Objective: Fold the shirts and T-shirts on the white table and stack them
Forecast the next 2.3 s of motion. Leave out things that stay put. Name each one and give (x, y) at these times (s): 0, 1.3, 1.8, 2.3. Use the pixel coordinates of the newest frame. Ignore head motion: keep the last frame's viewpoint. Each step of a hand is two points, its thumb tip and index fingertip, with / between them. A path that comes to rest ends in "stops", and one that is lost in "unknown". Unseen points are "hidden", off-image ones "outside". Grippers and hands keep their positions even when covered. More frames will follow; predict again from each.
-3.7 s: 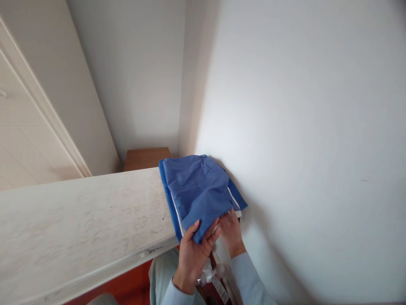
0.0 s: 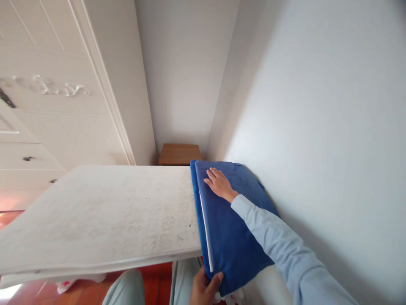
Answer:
right hand: (205, 180)/(206, 171) outside outside outside

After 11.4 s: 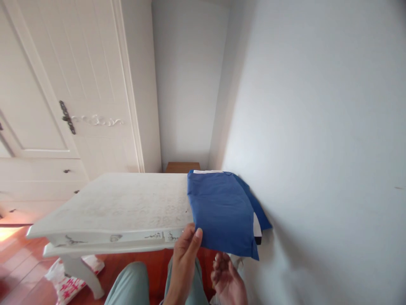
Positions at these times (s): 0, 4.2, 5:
navy blue work shirt with neon stripes: (223, 212) (96, 231) (109, 218)
left hand: (200, 231)/(202, 238) (9, 299)/outside (75, 265)/(73, 269)
right hand: (235, 260)/(227, 254) (103, 187)/(99, 177) (124, 153)/(115, 153)

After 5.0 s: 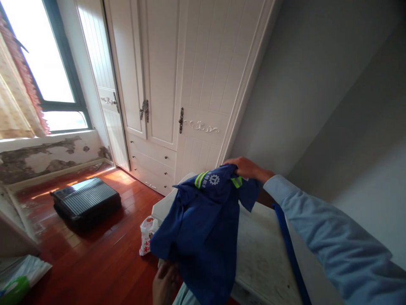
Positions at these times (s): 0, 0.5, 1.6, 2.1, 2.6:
navy blue work shirt with neon stripes: (204, 230) (171, 207) (189, 211) stops
left hand: (177, 263)/(172, 259) (148, 270)/(150, 271) (196, 233)/(178, 215) (193, 231)/(180, 215) (193, 228)/(183, 216)
right hand: (231, 170)/(222, 166) (227, 159)/(223, 159) (213, 168)/(211, 165) (208, 205)/(207, 191) (202, 189)/(195, 175)

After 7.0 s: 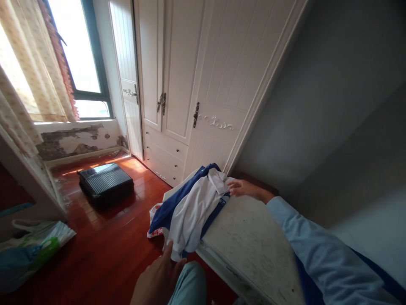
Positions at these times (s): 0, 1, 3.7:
white T-shirt: (193, 212) (204, 209) (204, 209)

